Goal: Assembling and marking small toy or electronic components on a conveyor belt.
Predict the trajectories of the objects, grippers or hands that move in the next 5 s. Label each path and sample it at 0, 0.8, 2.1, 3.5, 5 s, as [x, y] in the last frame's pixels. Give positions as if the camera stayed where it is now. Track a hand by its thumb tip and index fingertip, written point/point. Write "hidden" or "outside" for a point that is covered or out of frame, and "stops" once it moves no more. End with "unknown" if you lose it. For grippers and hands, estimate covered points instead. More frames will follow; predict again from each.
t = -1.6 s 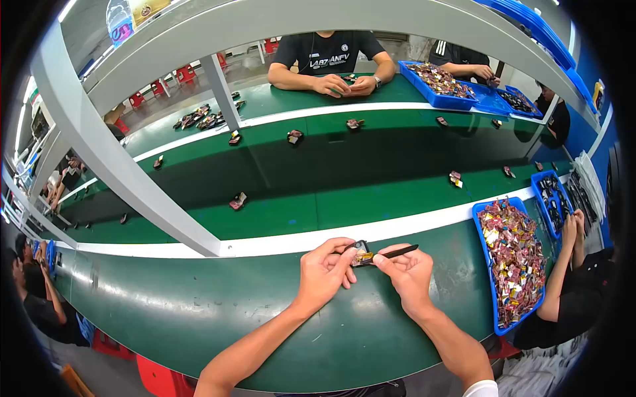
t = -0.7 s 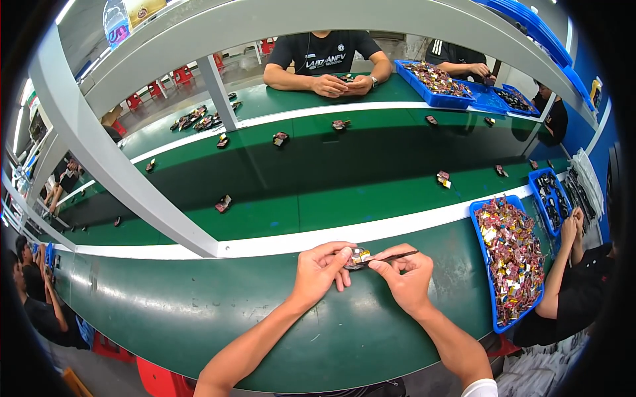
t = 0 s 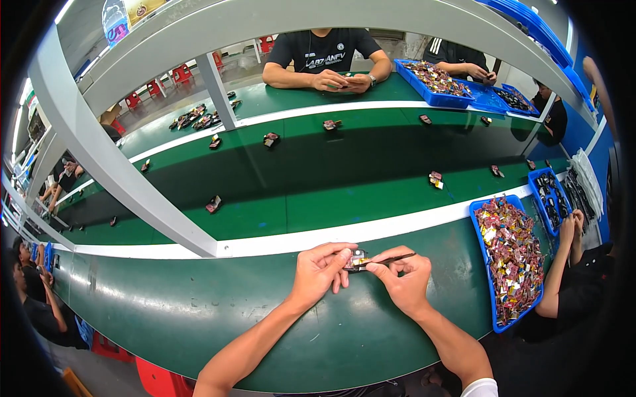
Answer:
black tweezers: [392, 259] [390, 262] [387, 272] [388, 264] [408, 251]
small black electronic module with battery: [357, 260] [357, 259] [360, 258] [254, 205] [254, 205]
small black electronic module with battery: [436, 180] [436, 180] [436, 180] [416, 185] [389, 246]
left hand: [347, 252]/[356, 247] [348, 253]/[354, 248] [357, 256]/[360, 248] [401, 182]/[401, 178] [363, 248]/[364, 244]
right hand: [370, 263]/[375, 259] [371, 264]/[377, 262] [371, 271]/[377, 270] [378, 262]/[385, 259] [391, 256]/[397, 251]

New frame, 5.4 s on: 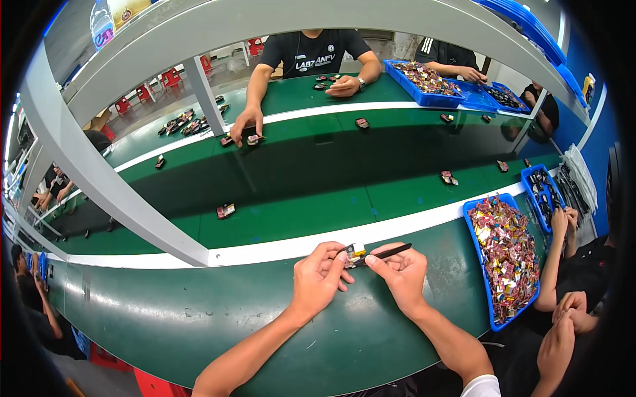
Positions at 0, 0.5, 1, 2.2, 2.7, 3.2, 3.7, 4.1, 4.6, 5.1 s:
black tweezers: [388, 253] [391, 251] [393, 250] [396, 248] [398, 252] [398, 257] [397, 258] [397, 258] [396, 262] [398, 266]
small black electronic module with battery: [354, 256] [358, 256] [361, 255] [365, 254] stops
left hand: [344, 256]/[345, 248] [348, 259]/[347, 248] [348, 261]/[348, 249] [353, 261]/[351, 249] [352, 255]/[357, 245] [351, 253]/[361, 249] [354, 255]/[363, 248] [354, 255]/[363, 249] [355, 254]/[363, 247] [361, 256]/[366, 246]
right hand: [371, 258]/[375, 253] [375, 258]/[375, 254] [375, 259]/[376, 255] [380, 254]/[381, 253] [379, 259]/[384, 253] [378, 263]/[383, 258] [378, 264]/[384, 259] [379, 263]/[384, 258] [379, 266]/[384, 262] [380, 268]/[385, 265]

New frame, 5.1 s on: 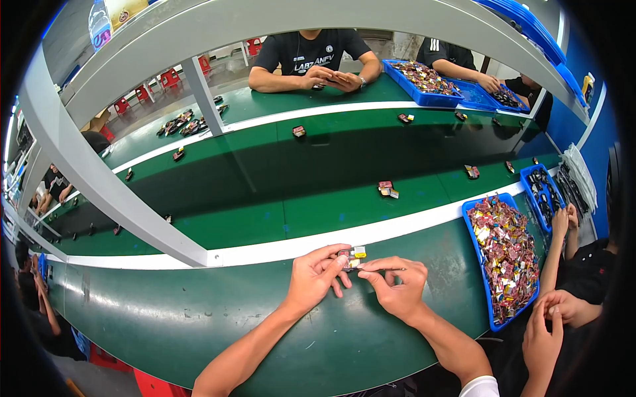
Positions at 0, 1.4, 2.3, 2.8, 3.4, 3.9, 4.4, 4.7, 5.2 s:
black tweezers: [382, 269] [381, 277] [386, 275] [383, 271] [387, 260] [399, 257] [398, 258] [398, 258] [405, 252]
small black electronic module with battery: [353, 258] [359, 262] [302, 196] [256, 202] stops
small black electronic module with battery: [388, 190] [388, 190] [388, 190] [382, 192] [376, 224] [371, 254] [375, 255] [376, 256] [382, 256]
left hand: [345, 258]/[351, 248] [348, 257]/[353, 255] [288, 195]/[289, 196] [346, 180]/[345, 177] [336, 217]/[336, 215] [352, 246]/[351, 248] [356, 248]/[355, 249] [358, 248]/[357, 248] unknown
right hand: [364, 270]/[368, 267] [366, 276]/[370, 276] [371, 268]/[377, 267] [370, 269]/[375, 267] [374, 265]/[379, 262] [383, 261]/[388, 256] [383, 260]/[389, 255] [383, 260]/[390, 255] [388, 260]/[390, 254]

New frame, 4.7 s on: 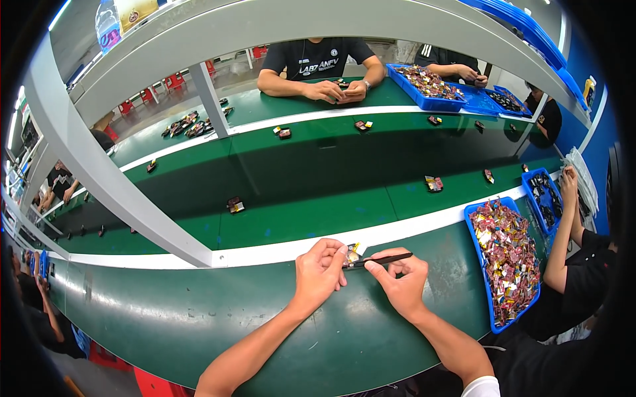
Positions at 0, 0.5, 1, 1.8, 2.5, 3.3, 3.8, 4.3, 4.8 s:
black tweezers: [384, 260] [391, 255] [393, 255] [398, 258] [397, 259] [393, 265] [393, 275] [389, 277] [392, 268]
small black electronic module with battery: [352, 256] [357, 256] [362, 257] [366, 255] [371, 257] [373, 258] [378, 260] [385, 260] [314, 198]
right hand: [370, 262]/[376, 257] [374, 262]/[377, 256] [376, 261]/[378, 255] [377, 262]/[382, 258] [378, 263]/[383, 259] [376, 268]/[381, 265] [375, 272]/[382, 272] [374, 273]/[379, 272] [375, 264]/[383, 259]

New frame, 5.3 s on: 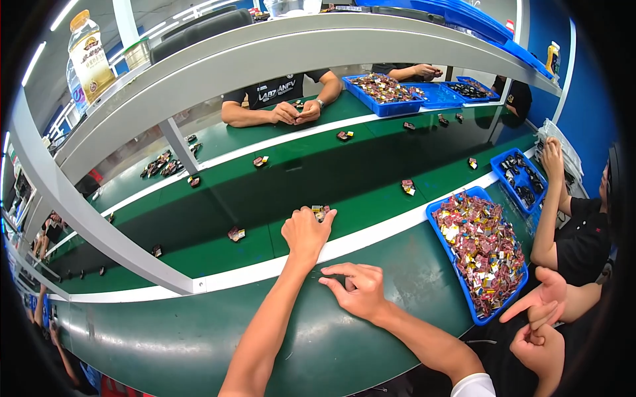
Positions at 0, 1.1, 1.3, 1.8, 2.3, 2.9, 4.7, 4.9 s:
black tweezers: [340, 278] [342, 276] [343, 270] [353, 266] [351, 270] [357, 262] hidden [358, 268]
small black electronic module with battery: [320, 212] [315, 217] [299, 247] [300, 265] [304, 265] [308, 267] [316, 271] [318, 271]
left hand: [332, 212]/[311, 222] [308, 215]/[305, 220] [297, 242]/[298, 244] [311, 262]/[312, 259] [313, 263]/[312, 260] [316, 267]/[315, 260] [317, 267]/[324, 260] [319, 270]/[325, 260]
right hand: [325, 279]/[330, 274] [328, 277]/[333, 271] [330, 276]/[335, 271] [339, 271]/[344, 266] [338, 274]/[344, 272] [340, 268]/[345, 264] unknown

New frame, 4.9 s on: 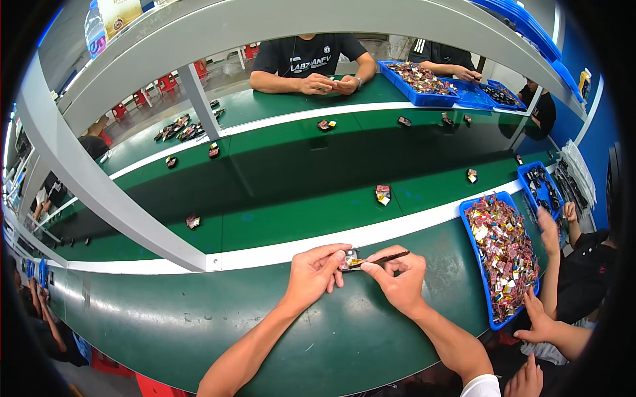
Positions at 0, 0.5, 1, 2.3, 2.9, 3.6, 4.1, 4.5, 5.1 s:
black tweezers: [385, 259] [384, 259] [378, 271] [371, 277] [377, 268] [375, 267] [374, 267] [374, 261] [383, 257]
small black electronic module with battery: [350, 259] [351, 258] [352, 259] [354, 262] [272, 197] [257, 208] stops
small black electronic module with battery: [383, 195] [383, 195] [383, 195] [383, 195] [383, 195] [343, 211] [334, 216] [347, 224] [354, 256]
left hand: [343, 256]/[350, 247] [345, 259]/[350, 246] [345, 255]/[350, 246] [346, 262]/[350, 251] [256, 196]/[248, 190] [329, 200]/[330, 194] [319, 207]/[310, 201] [319, 215]/[318, 216] [342, 252]/[342, 249]
right hand: [367, 264]/[371, 260] [366, 263]/[371, 259] [360, 271]/[365, 268] [357, 275]/[361, 276] [359, 266]/[366, 262] [358, 267]/[364, 263] [358, 268]/[364, 264] [362, 264]/[368, 259] [367, 262]/[373, 257]

